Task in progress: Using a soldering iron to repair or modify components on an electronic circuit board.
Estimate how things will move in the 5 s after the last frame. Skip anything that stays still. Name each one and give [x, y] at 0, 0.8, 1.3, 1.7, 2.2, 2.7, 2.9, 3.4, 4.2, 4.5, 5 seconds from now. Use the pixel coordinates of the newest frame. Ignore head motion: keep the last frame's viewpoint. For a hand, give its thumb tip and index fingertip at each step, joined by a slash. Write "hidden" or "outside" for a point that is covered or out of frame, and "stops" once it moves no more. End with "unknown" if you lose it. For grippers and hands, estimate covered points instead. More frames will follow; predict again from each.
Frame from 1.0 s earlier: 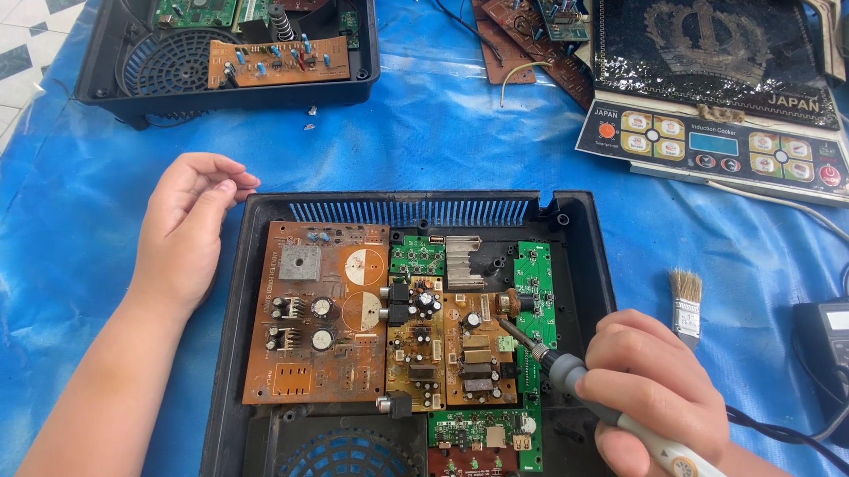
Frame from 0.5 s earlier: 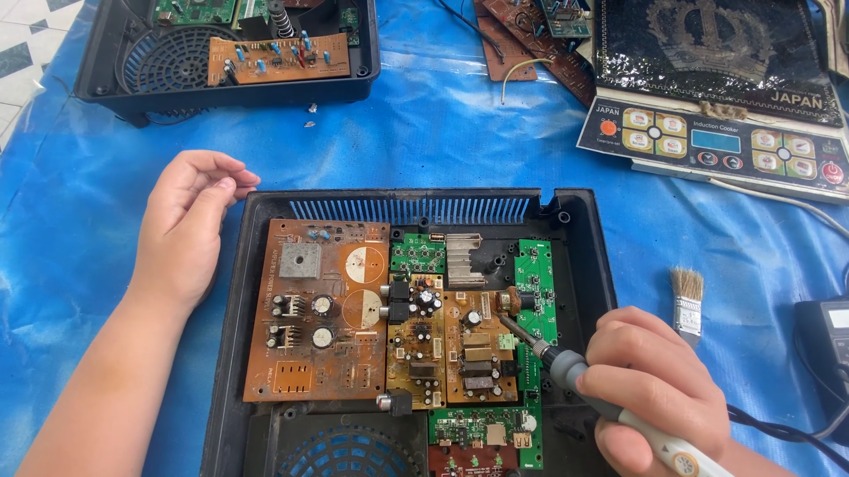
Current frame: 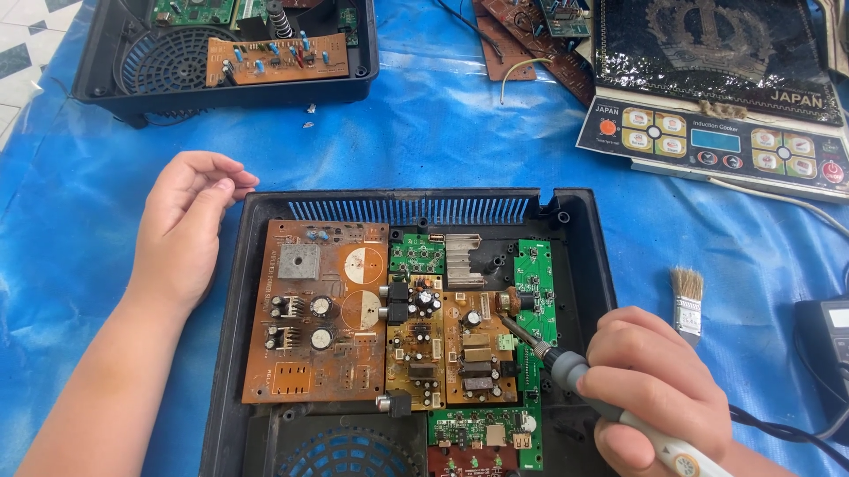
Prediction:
right hand: [619, 434]/[581, 387] [625, 434]/[585, 390] [620, 438]/[580, 391] [624, 438]/[582, 389] [614, 435]/[577, 391] [613, 440]/[575, 394] [611, 440]/[574, 396] [607, 444]/[573, 399] [616, 447]/[580, 393] [621, 450]/[577, 393] [625, 450]/[575, 387]

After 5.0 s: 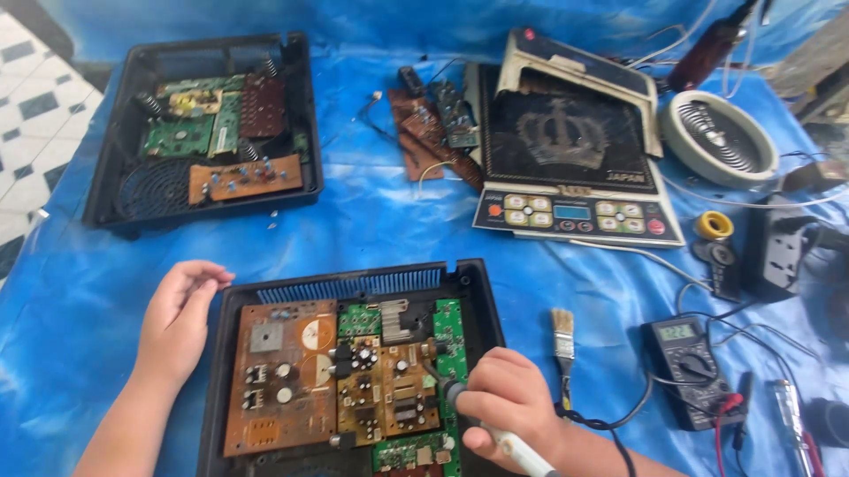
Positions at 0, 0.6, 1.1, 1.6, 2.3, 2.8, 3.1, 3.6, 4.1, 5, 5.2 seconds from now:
right hand: [471, 437]/[462, 406] [472, 437]/[459, 407] [471, 437]/[460, 406] [471, 437]/[462, 410] [470, 421]/[467, 409] [467, 409]/[466, 408] [471, 405]/[469, 405] [472, 405]/[472, 403] [471, 413]/[469, 405] stops

